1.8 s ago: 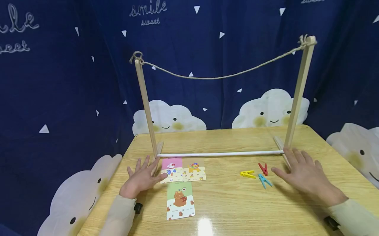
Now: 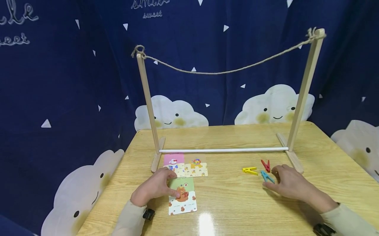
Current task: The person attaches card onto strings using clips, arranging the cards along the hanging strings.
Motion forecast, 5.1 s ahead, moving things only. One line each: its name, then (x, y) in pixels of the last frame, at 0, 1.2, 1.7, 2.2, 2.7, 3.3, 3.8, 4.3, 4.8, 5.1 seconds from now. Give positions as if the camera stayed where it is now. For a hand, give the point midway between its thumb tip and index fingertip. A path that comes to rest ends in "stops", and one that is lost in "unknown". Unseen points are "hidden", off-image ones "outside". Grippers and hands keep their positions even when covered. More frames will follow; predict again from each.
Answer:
green bear card: (182, 196) (183, 201) (183, 201) (183, 200) (182, 198) (181, 198) (181, 194) (184, 187) (186, 182) (185, 180)
blue clothespin: (266, 176) (267, 177) (267, 177) (267, 177) (267, 175) (265, 172) (263, 167) (257, 163) (251, 158) (251, 156)
left hand: (180, 186) (181, 191) (181, 191) (180, 190) (180, 188) (179, 183) (180, 179) (181, 172) (184, 166) (184, 164)
right hand: (269, 179) (269, 182) (270, 182) (270, 182) (271, 179) (269, 175) (265, 170) (260, 165) (254, 159) (254, 158)

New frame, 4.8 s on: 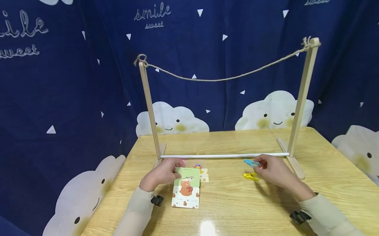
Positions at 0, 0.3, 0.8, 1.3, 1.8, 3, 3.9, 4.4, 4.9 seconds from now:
green bear card: (187, 187) (186, 185) (189, 182) (192, 178) (195, 171) (194, 152) (190, 136) (187, 132) (182, 131)
blue clothespin: (252, 163) (251, 161) (251, 158) (250, 156) (248, 154) (243, 146) (237, 143) (234, 145) (231, 145)
left hand: (185, 171) (184, 169) (188, 165) (190, 162) (193, 156) (190, 138) (183, 124) (177, 120) (174, 118)
right hand: (255, 164) (255, 163) (254, 160) (253, 157) (251, 155) (246, 147) (241, 145) (237, 146) (235, 147)

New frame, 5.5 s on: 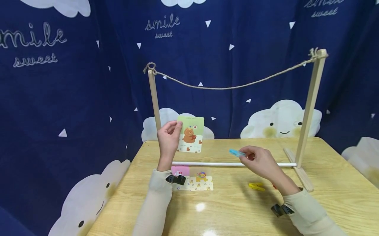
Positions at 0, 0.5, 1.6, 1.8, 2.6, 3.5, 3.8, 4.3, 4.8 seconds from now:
green bear card: (190, 134) (190, 127) (190, 119) (190, 117) (192, 113) (193, 110) stops
blue clothespin: (237, 153) (236, 154) (232, 133) (229, 128) (218, 97) (203, 72) (203, 74) (201, 79) (200, 85)
left hand: (183, 122) (180, 115) (180, 108) (181, 106) (183, 101) (184, 99) stops
right hand: (241, 155) (239, 156) (236, 133) (234, 127) (226, 94) (209, 66) (209, 68) (207, 71) (205, 77)

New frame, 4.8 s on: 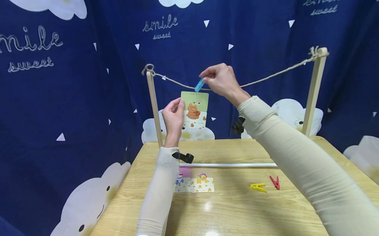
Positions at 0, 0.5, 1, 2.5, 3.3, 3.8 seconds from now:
left hand: (184, 99) (185, 98) (185, 98) (179, 106) (184, 131) (184, 145)
right hand: (204, 78) (204, 81) (202, 83) (221, 91) (248, 122) (261, 145)

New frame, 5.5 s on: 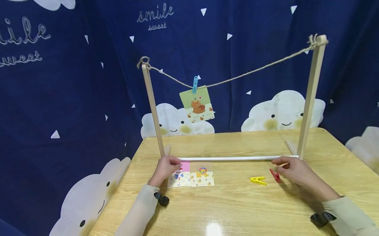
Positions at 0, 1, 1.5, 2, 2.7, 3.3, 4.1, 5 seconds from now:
left hand: (182, 164) (184, 168) (185, 170) (186, 171) (185, 174) (186, 174) (184, 171) (180, 165)

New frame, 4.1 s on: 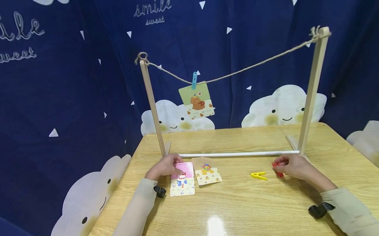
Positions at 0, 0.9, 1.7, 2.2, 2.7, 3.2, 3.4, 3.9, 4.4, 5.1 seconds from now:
pink Hello Kitty card: (182, 179) (178, 176) (182, 171) (188, 168) (197, 164) (206, 156) (209, 152) (214, 143) (218, 132) (223, 121)
red clothespin: (278, 169) (277, 167) (274, 162) (270, 156) (271, 152) (268, 143) (267, 141) (263, 131) (259, 114) (250, 85)
left hand: (184, 168) (180, 162) (184, 158) (191, 155) (198, 151) (204, 143) (208, 140) (212, 132) (215, 122) (219, 113)
right hand: (275, 166) (274, 163) (272, 158) (269, 152) (269, 148) (268, 140) (267, 137) (263, 129) (260, 111) (251, 82)

